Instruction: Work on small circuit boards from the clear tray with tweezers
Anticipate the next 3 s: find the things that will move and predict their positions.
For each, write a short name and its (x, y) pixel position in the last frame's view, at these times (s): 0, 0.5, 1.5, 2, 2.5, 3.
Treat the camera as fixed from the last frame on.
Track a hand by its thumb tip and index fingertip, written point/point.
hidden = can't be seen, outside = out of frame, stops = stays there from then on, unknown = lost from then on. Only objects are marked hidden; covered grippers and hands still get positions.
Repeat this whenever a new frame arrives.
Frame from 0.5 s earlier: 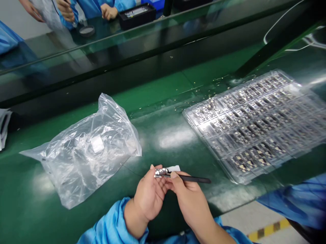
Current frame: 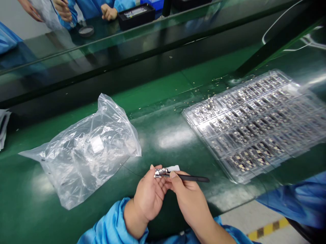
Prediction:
black tweezers: (186, 178) (186, 178) (179, 200) (174, 198) (166, 196) (169, 195)
right hand: (171, 172)/(165, 173) (170, 172)/(165, 173) (164, 189)/(162, 181) (168, 189)/(159, 177) (166, 192)/(156, 183) (165, 188)/(154, 183)

